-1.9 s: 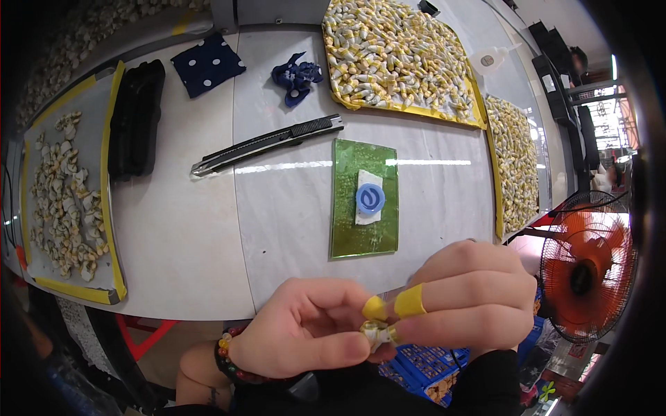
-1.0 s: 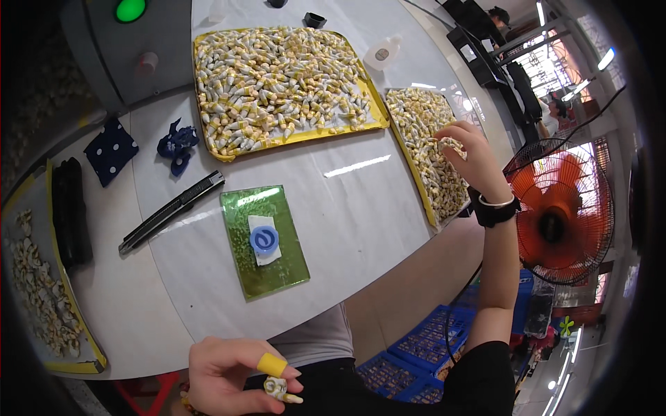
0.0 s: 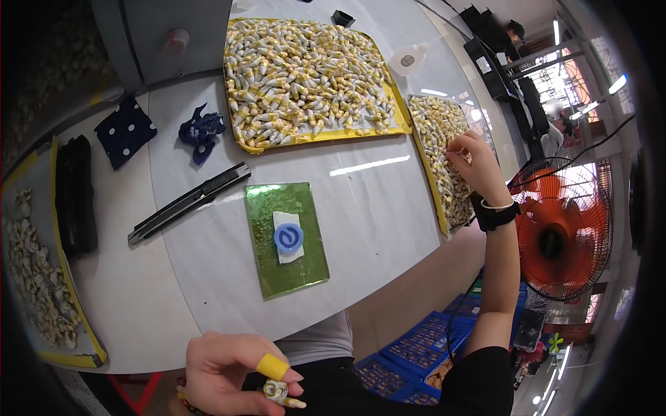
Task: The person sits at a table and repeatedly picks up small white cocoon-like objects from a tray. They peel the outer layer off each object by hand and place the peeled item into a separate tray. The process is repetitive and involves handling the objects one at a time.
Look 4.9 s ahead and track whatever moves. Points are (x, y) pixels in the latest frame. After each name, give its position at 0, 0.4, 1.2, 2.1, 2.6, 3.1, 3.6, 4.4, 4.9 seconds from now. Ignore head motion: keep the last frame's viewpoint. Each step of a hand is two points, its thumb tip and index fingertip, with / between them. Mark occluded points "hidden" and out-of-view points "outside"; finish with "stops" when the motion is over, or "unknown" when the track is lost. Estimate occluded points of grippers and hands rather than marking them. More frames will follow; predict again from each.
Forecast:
white and gold figurine body: (276, 391) (276, 393) (267, 395) (273, 365) (283, 376) (299, 382) (305, 375) (306, 376) (312, 376)
small white and yellow limb piece: (296, 402) (295, 405) (287, 410) (278, 375) (307, 388) (323, 385) (332, 380) (321, 391) (326, 389)
small white and yellow limb piece: hidden hidden (299, 239) (291, 363) (297, 366) (305, 370) (315, 364) hidden hidden
left hand: outside/(288, 372) outside/(284, 376) outside/(281, 374) (254, 385)/(280, 341) (298, 396)/(281, 355) (317, 386)/(291, 365) (327, 374)/(297, 353) (310, 392)/(310, 363) (315, 394)/(316, 369)
right hand: (452, 154)/(454, 150) (456, 161)/(456, 156) (322, 240)/(313, 233) (321, 359)/(307, 364) (313, 358)/(310, 360) (304, 363)/(328, 363) (323, 361)/(322, 354) (324, 385)/(321, 374) (327, 383)/(321, 368)

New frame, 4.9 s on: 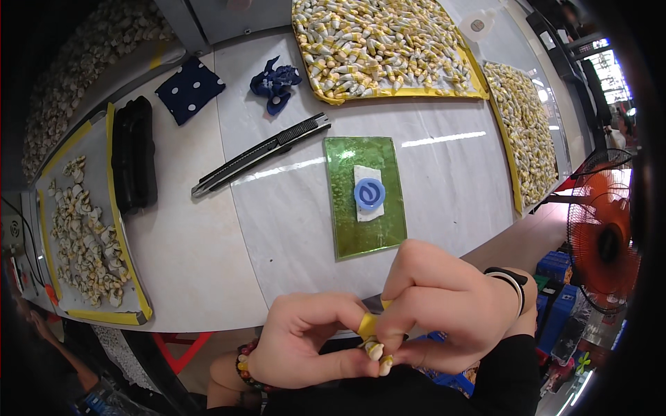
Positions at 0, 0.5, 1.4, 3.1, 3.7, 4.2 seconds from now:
white and gold figurine body: hidden hidden hidden (330, 335) (323, 339) (344, 337)
small white and yellow limb piece: hidden hidden hidden (402, 194) (382, 254) (351, 329)
left hand: (371, 369)/(379, 341) (365, 367)/(375, 332) (63, 182)/(56, 158) (333, 353)/(349, 313) (315, 369)/(329, 316) (301, 331)/(356, 328)
right hand: (387, 358)/(385, 341) (398, 354)/(389, 341) (442, 335)/(447, 322) (422, 193)/(416, 185) (393, 204)/(383, 199) (378, 306)/(371, 318)

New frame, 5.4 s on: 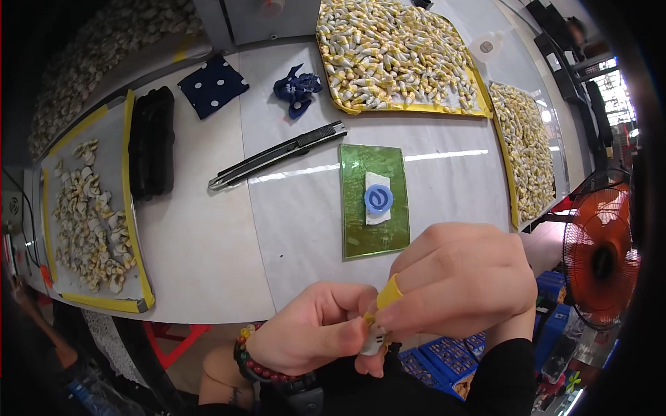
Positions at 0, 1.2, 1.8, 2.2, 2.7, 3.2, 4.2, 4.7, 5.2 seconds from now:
white and gold figurine body: (371, 339) (340, 328) (345, 349) (320, 351) (341, 340) (354, 346) (365, 349) (361, 343) (367, 337)
small white and yellow limb piece: (377, 327) (342, 339) (356, 366) (333, 369) (366, 349) (379, 353) (386, 358) (384, 352) (374, 355)
small white and yellow limb piece: hidden hidden hidden (382, 201) (379, 256) (370, 331) (377, 335) (378, 331) hidden
left hand: (343, 324)/(380, 333) (325, 345)/(352, 313) (326, 380)/(360, 326) (310, 375)/(327, 331) (364, 376)/(337, 319) (371, 357)/(359, 322) (375, 354)/(362, 323) (369, 335)/(347, 320) (363, 349)/(370, 312)
right hand: (387, 323)/(388, 321) (529, 160)/(529, 152) (438, 216)/(428, 202) (407, 207)/(398, 197) (406, 256)/(416, 255) (387, 325)/(396, 321) (380, 332)/(398, 329) (389, 329)/(398, 329) (393, 343)/(394, 330)

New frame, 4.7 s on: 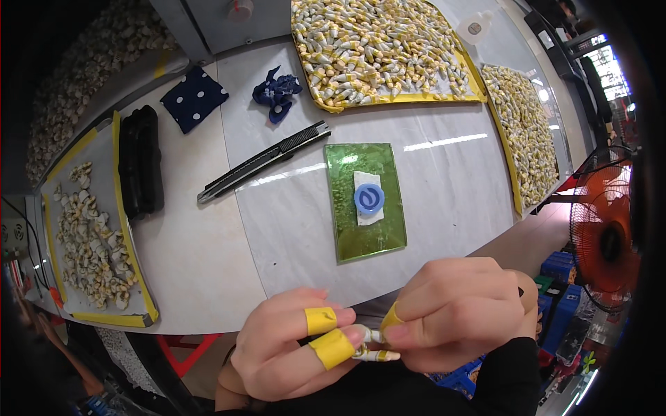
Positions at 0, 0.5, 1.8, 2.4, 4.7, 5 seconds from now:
white and gold figurine body: hidden hidden hidden hidden (326, 366) (342, 347)
small white and yellow limb piece: hidden hidden hidden hidden (410, 165) (382, 198)
left hand: (370, 338)/(343, 326) (362, 354)/(367, 317) (364, 355)/(365, 316) (368, 355)/(371, 321) (299, 380)/(351, 344) (318, 365)/(355, 322)
right hand: (388, 332)/(394, 335) (392, 349)/(390, 336) (382, 358)/(394, 340) (390, 351)/(395, 336) (431, 159)/(420, 153) (410, 205)/(403, 195)

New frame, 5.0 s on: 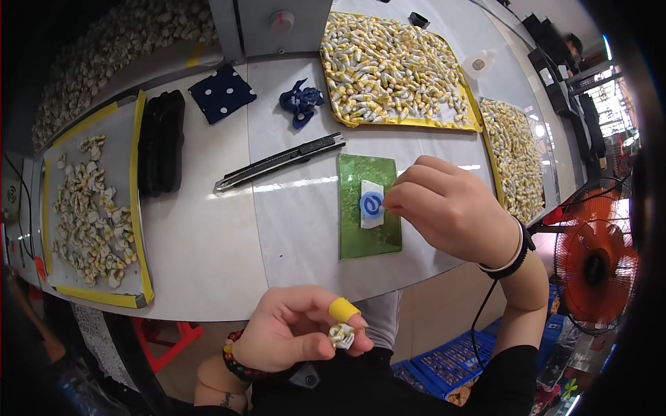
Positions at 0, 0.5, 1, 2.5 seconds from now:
white and gold figurine body: (341, 336) (345, 311) (360, 336) (362, 343)
left hand: (319, 351)/(353, 314) (321, 299)/(353, 300) (341, 316)/(383, 317) (363, 353)/(352, 314)
right hand: (407, 214)/(403, 204) (398, 261)/(390, 255) (382, 317)/(370, 310) (401, 367)/(390, 373)

